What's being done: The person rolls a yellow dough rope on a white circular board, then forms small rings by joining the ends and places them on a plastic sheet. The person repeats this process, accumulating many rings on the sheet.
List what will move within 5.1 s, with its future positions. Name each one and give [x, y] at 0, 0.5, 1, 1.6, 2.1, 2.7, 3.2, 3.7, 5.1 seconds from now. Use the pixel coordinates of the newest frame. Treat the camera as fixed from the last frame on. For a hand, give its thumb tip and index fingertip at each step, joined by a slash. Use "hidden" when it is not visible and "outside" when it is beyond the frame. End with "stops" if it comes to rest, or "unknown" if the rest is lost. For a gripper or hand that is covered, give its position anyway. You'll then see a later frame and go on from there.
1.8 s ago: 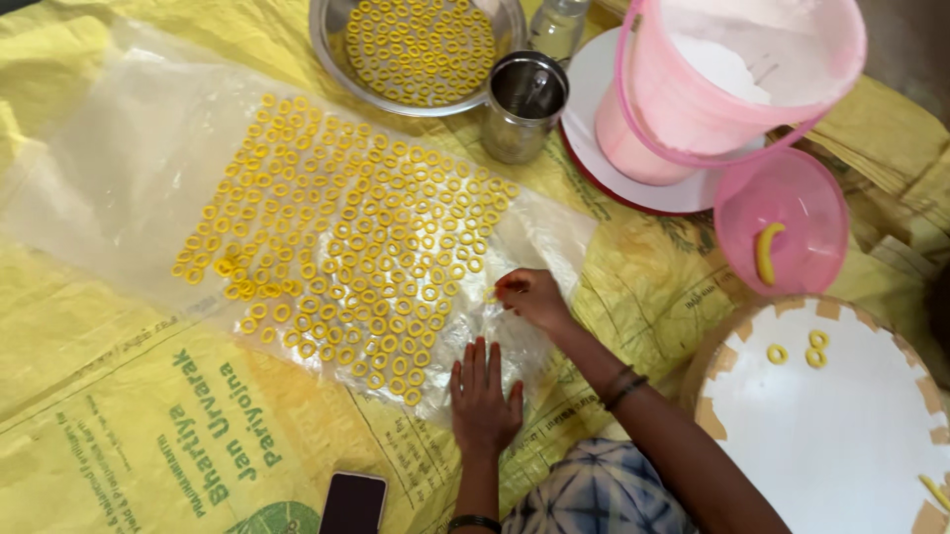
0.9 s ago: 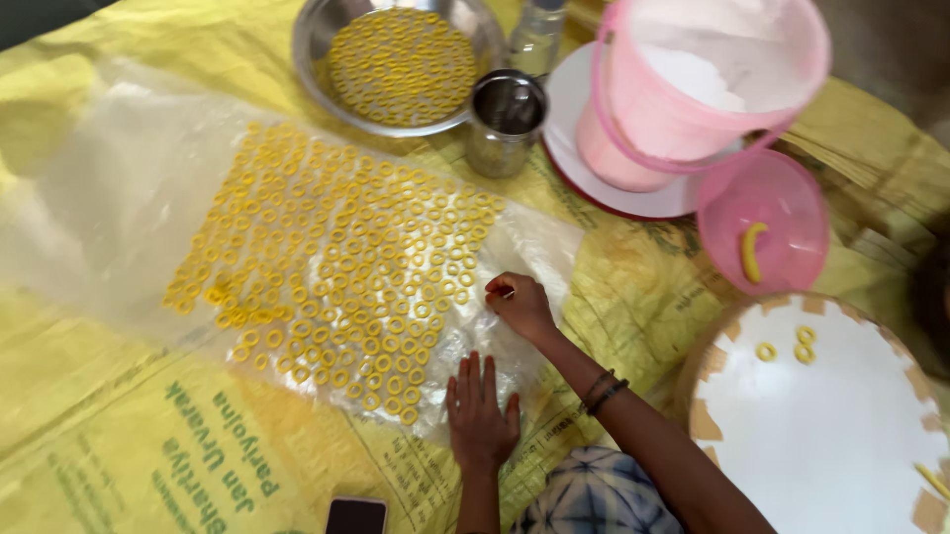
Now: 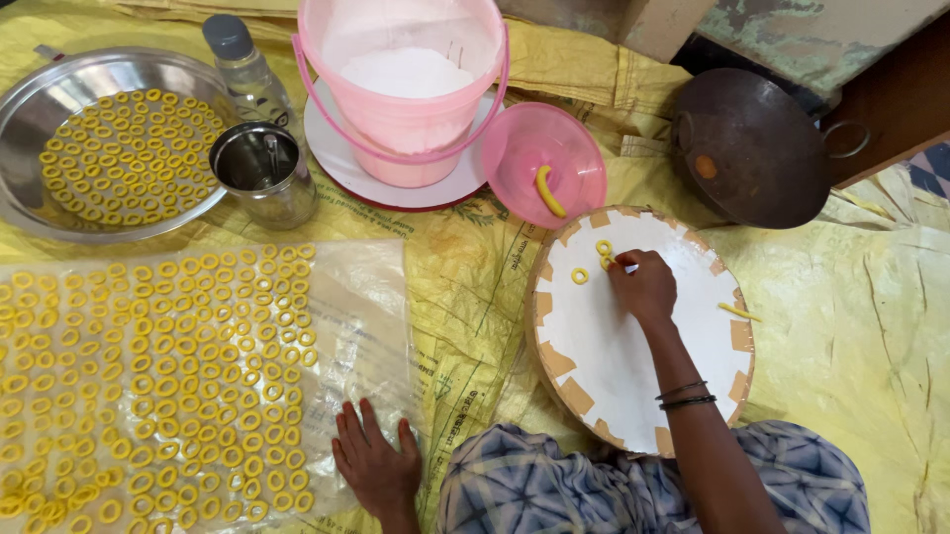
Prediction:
small yellow dough ring: [607, 263] [461, 300] [308, 384] stops
small yellow dough ring: [603, 246] [603, 246] [603, 246] [603, 246] [603, 246] [600, 250] [584, 242] [365, 364] hidden
right hand: [612, 266]/[618, 264] [471, 298]/[469, 292] [317, 376]/[321, 372] [320, 372]/[325, 364] [475, 310]/[473, 304] [607, 246]/[610, 240] [593, 238]/[595, 233] [369, 356]/[368, 352] [410, 343]/[413, 340]

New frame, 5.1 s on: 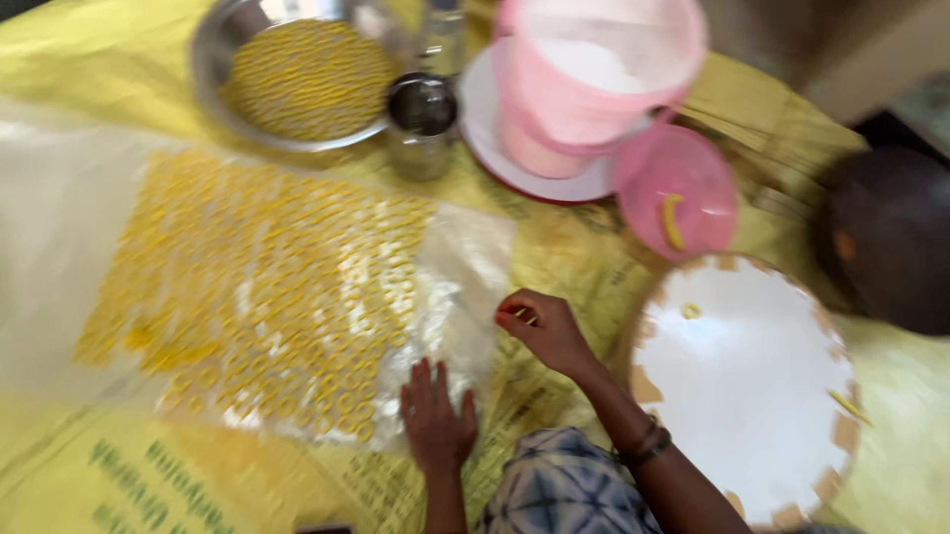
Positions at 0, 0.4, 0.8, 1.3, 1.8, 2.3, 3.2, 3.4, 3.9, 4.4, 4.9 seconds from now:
small yellow dough ring: [690, 311] [690, 311] [682, 309] [492, 314] [387, 357] [400, 353] stops
black smartphone: [324, 530] [324, 530] [324, 530] [324, 530] [324, 530] [324, 530] outside outside outside outside outside
left hand: [466, 390]/[437, 363] [464, 386]/[437, 359] [464, 384]/[437, 357] [461, 388]/[430, 359] [460, 388]/[426, 362] [457, 390]/[428, 362] [377, 486]/[341, 460] outside/[276, 517] [345, 532]/[276, 521] outside/[371, 528] outside
right hand: [502, 316]/[504, 315] [698, 303]/[700, 293] [685, 312]/[689, 305] [501, 316]/[500, 310] [394, 356]/[391, 346] [402, 346]/[402, 336] [877, 484]/[856, 464] [888, 492]/[868, 470] [888, 498]/[871, 480] [892, 508]/[877, 491] outside

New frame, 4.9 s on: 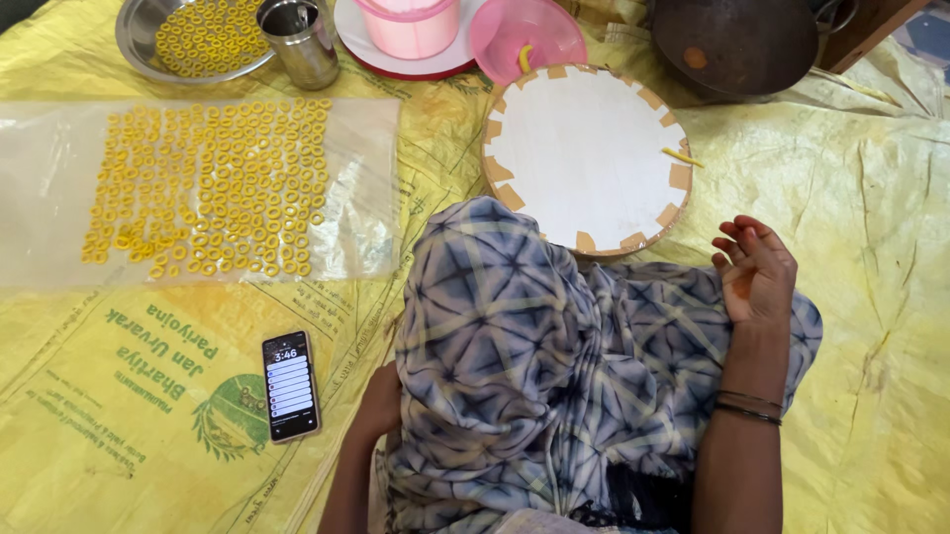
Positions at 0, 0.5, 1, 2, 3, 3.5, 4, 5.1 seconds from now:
thin yellow dough strip: [681, 157] [681, 157] [681, 157] [574, 161] [583, 148] [587, 142] hidden [592, 140]
left hand: [431, 393]/[423, 363] [364, 171]/[349, 143] [599, 73]/[592, 47] [563, 100]/[558, 84] stops
right hand: [749, 231]/[742, 224] [710, 235]/[702, 227] [675, 208]/[676, 201] [574, 172]/[576, 163] [559, 156]/[570, 124] [578, 95]/[588, 67] [562, 156]/[567, 124] [587, 89]/[596, 63]

